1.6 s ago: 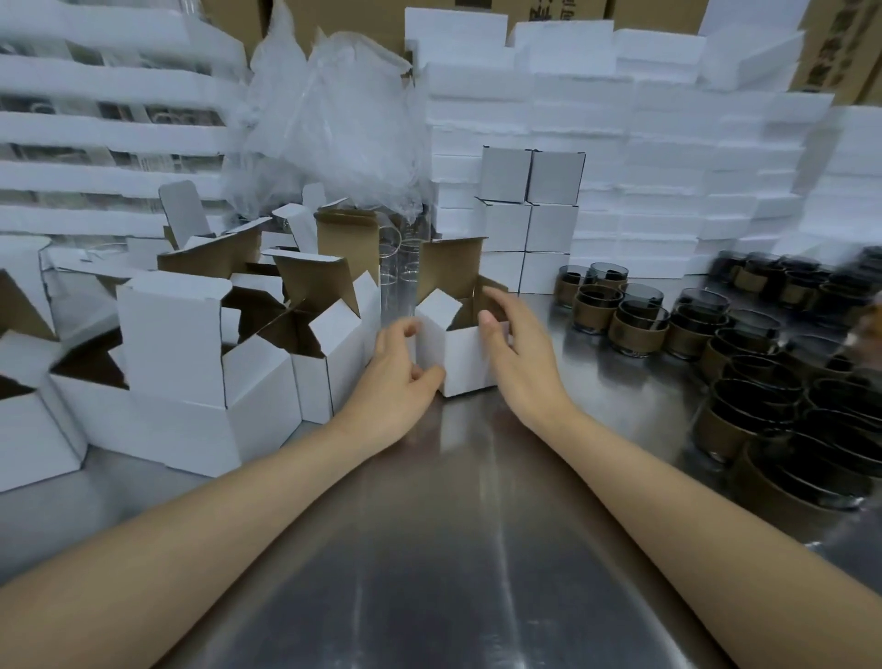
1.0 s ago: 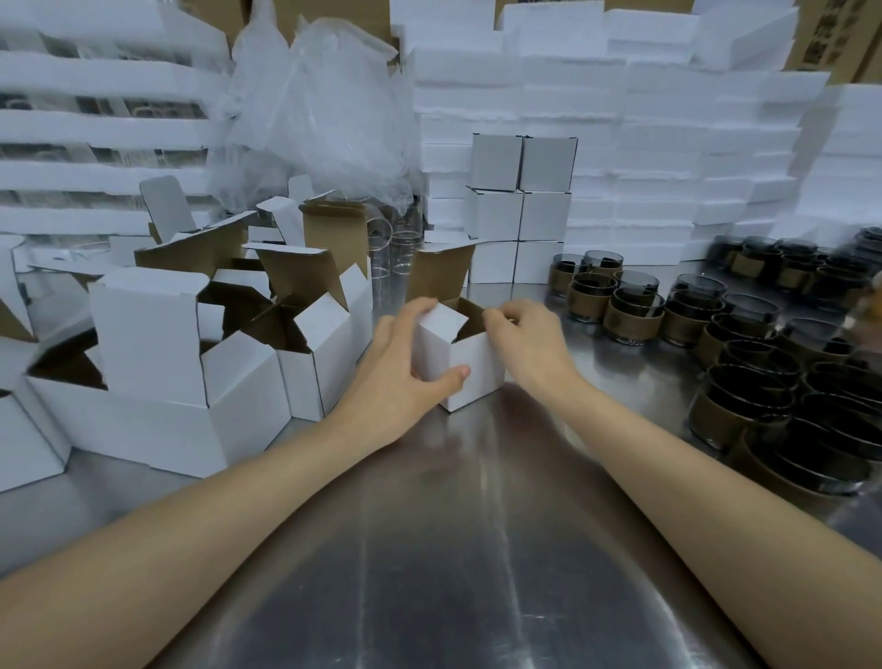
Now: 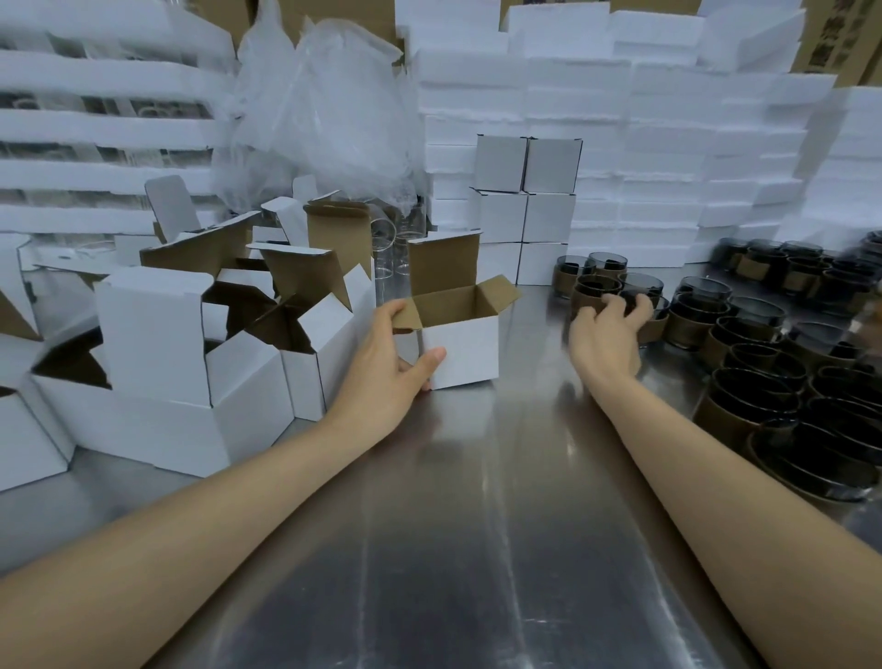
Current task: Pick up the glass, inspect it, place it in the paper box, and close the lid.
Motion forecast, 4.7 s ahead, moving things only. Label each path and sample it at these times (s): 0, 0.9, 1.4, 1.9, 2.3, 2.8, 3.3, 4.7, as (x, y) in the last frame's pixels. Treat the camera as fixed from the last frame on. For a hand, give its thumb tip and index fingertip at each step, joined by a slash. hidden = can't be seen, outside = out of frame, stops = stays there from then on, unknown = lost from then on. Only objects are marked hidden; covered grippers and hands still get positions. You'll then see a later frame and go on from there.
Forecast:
small white paper box: (456, 335) (445, 321) (459, 284) stops
dark glass with brown sleeve: (639, 317) (506, 323) (529, 311) (468, 344) (452, 327) (435, 343) (450, 315) (457, 331)
left hand: (441, 341)/(405, 293) (424, 358)/(400, 288) (433, 376)/(448, 341) (465, 379)/(452, 307) (447, 357)/(438, 295) (448, 377)/(443, 327) (447, 354)/(429, 294) (459, 347)/(434, 302)
right hand: (590, 310)/(605, 297) (534, 326)/(523, 300) (537, 285)/(545, 284) (489, 303)/(483, 313) (492, 335)/(468, 290) (444, 370)/(440, 289) (464, 343)/(464, 288) (465, 327)/(472, 281)

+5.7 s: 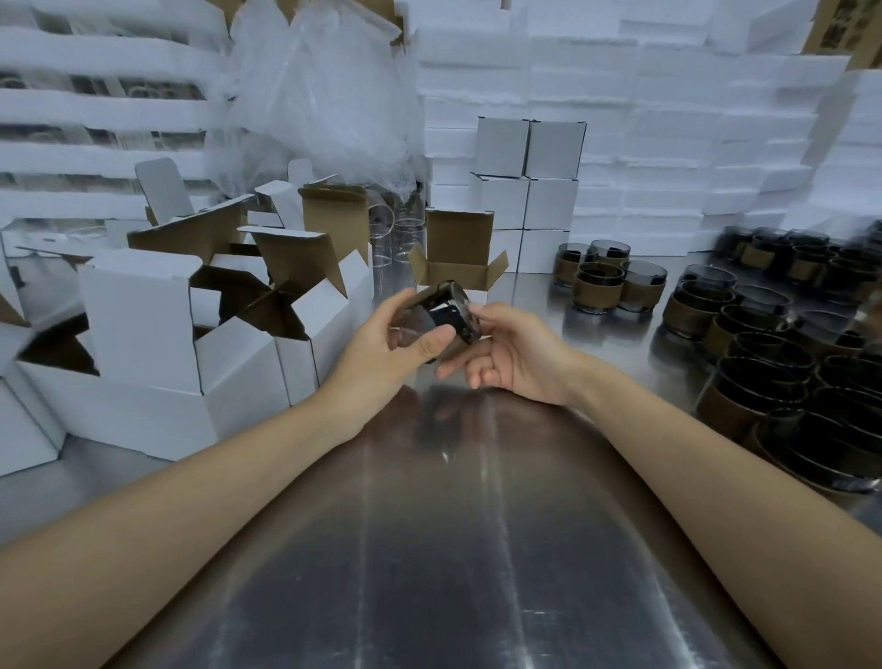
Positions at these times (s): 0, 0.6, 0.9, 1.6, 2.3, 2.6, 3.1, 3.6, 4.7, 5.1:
dark glass with brown sleeve: (440, 317) (443, 325) (454, 319) (442, 316) (447, 326) (444, 328) (444, 323) (444, 311) (450, 325) (457, 311)
left hand: (451, 333)/(432, 287) (433, 311)/(421, 251) (455, 332)/(435, 280) (441, 355)/(428, 278) (443, 371)/(426, 280) (435, 363)/(405, 273) (446, 343)/(423, 276) (469, 346)/(438, 275) (471, 371)/(445, 271) (462, 357)/(435, 264)
right hand: (464, 307)/(436, 341) (462, 296)/(426, 313) (478, 297)/(430, 308) (469, 323)/(433, 296) (476, 366)/(449, 293) (474, 380)/(451, 302) (467, 371)/(444, 303) (481, 313)/(451, 328) (480, 331)/(437, 298) (487, 287)/(470, 285)

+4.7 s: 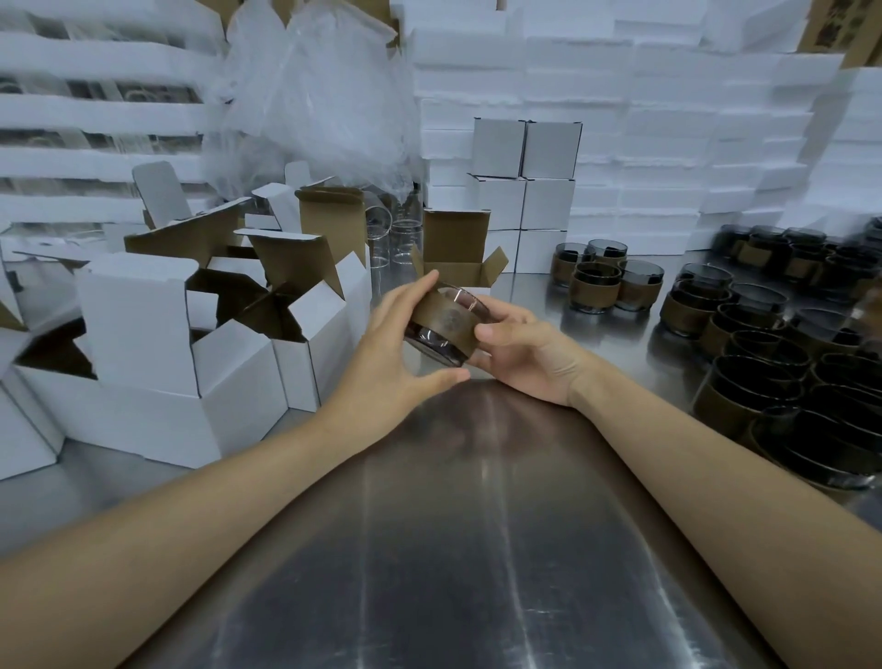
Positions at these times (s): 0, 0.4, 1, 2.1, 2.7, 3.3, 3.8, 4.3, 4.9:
small white paper box: (453, 270) (453, 270) (453, 270) (453, 270) (434, 318) (449, 333) (453, 335) (472, 356) (469, 353)
dark glass with brown sleeve: (446, 326) (453, 312) (478, 251) (460, 255) (443, 298) (447, 309) (447, 309) hidden hidden
left hand: (469, 371)/(442, 272) (459, 357)/(431, 265) (454, 368)/(462, 322) (441, 363)/(461, 334) (456, 349)/(414, 271) (452, 334)/(412, 284) (449, 329)/(419, 272) (468, 347)/(465, 303) (453, 332)/(423, 301)
right hand: (477, 332)/(434, 299) (484, 288)/(466, 286) (506, 243)/(499, 245) (482, 259)/(472, 262) (465, 308)/(456, 307) (521, 277)/(510, 250) (498, 280)/(486, 268) (485, 312)/(465, 263) (506, 287)/(509, 301)

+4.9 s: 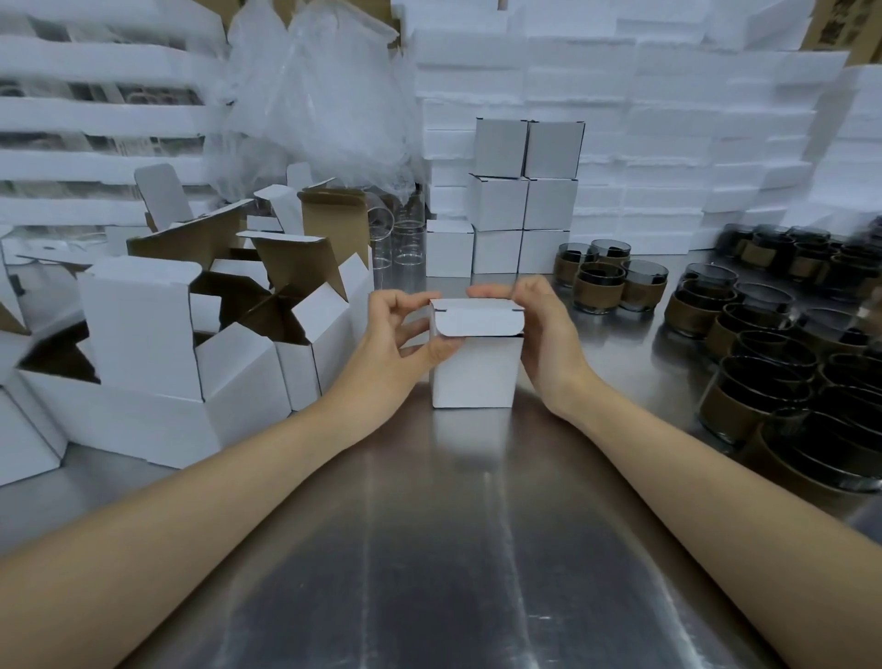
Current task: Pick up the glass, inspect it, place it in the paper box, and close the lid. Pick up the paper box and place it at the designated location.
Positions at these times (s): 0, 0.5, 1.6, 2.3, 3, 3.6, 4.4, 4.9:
small white paper box: (475, 356) (463, 357) (457, 353) (468, 325) (470, 259) (441, 199) stops
left hand: (457, 334)/(427, 303) (430, 307)/(440, 294) (433, 312)/(439, 308) (413, 355)/(442, 312) (414, 351)/(435, 336) (423, 349)/(442, 347) (421, 347)/(440, 338) (372, 351)/(402, 277)
right hand: (511, 288)/(513, 302) (483, 296)/(466, 302) (467, 324)/(441, 309) (448, 356)/(467, 292) (442, 291)/(500, 249) (435, 212)/(465, 184) (456, 313)/(460, 269) (443, 373)/(435, 321)

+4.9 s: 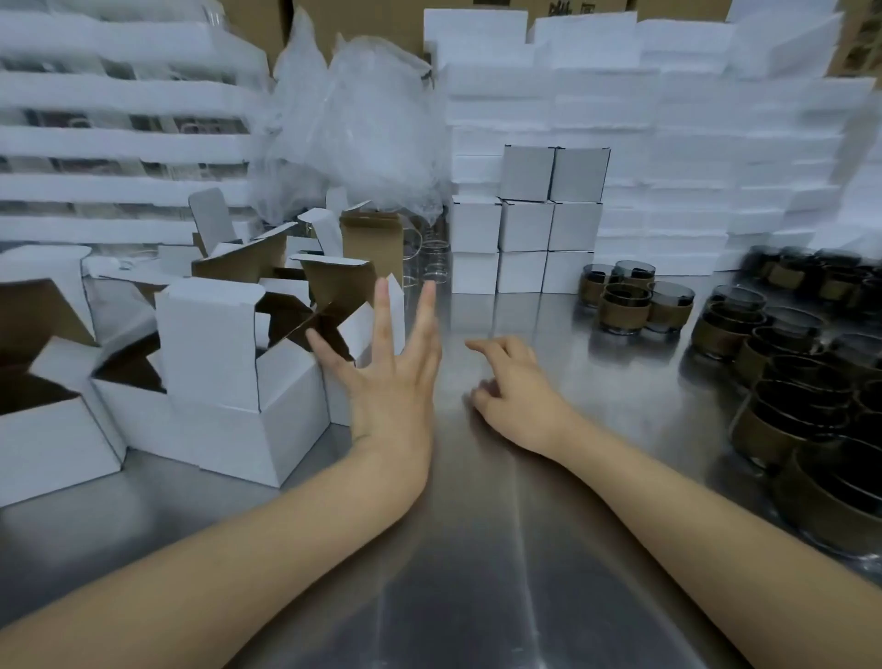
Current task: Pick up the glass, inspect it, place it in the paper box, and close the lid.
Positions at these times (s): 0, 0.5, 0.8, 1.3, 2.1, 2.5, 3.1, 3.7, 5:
small white paper box: (350, 359) (456, 348) (474, 373) (467, 358) (471, 344) (474, 349) (479, 350) (463, 336) (445, 290)
dark glass with brown sleeve: (623, 309) (623, 309) (623, 309) (623, 309) (623, 309) (623, 309) (626, 306) (526, 320) (479, 345)
left hand: (407, 368)/(438, 298) (495, 372)/(559, 322) (464, 344)/(469, 323) (451, 329)/(429, 307) (470, 371)/(450, 318) (451, 360)/(452, 312) (451, 355)/(455, 314) (476, 368)/(439, 284) (471, 377)/(464, 300)
right hand: (473, 390)/(465, 339) (460, 381)/(489, 290) (458, 363)/(508, 273) (468, 354)/(493, 299) (559, 306)/(564, 292) (579, 333)/(630, 287) (584, 326)/(613, 307) (539, 308)/(543, 299) (469, 380)/(493, 300)

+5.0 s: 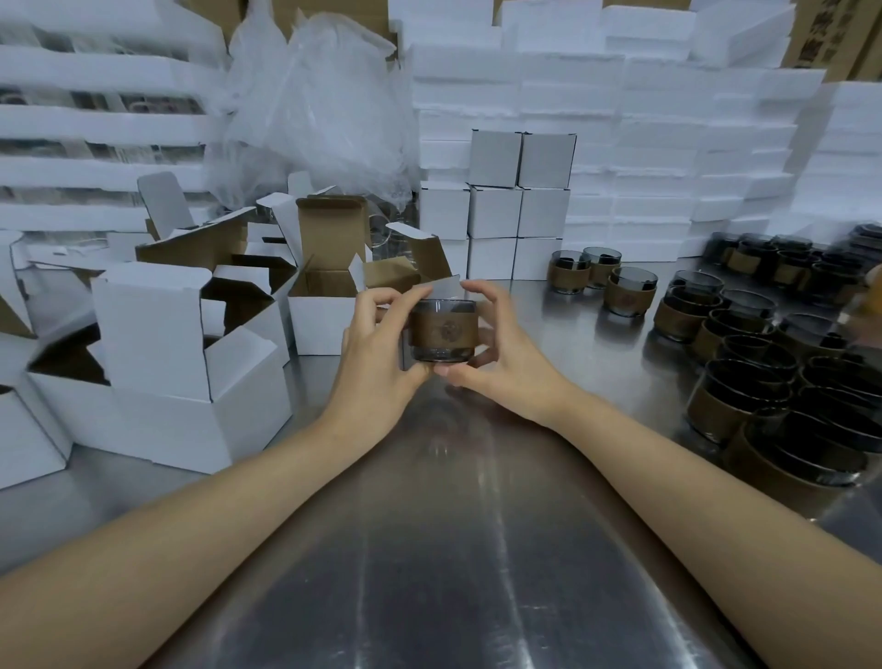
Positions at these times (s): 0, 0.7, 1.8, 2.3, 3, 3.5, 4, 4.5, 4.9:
dark glass with brown sleeve: (444, 331) (441, 325) (441, 327) (440, 317) (443, 317) (437, 325) (450, 313) (448, 313) (441, 320)
left hand: (437, 363)/(428, 286) (446, 354)/(419, 283) (443, 357)/(421, 272) (448, 350)/(416, 267) (454, 353)/(420, 272) (447, 357)/(425, 274) (449, 331)/(435, 277) (445, 326)/(438, 288) (440, 354)/(421, 282)
right hand: (434, 366)/(457, 286) (458, 360)/(466, 291) (453, 361)/(458, 290) (440, 359)/(465, 295) (442, 359)/(468, 297) (444, 357)/(460, 294) (459, 330)/(465, 305) (465, 321)/(462, 309) (454, 356)/(463, 291)

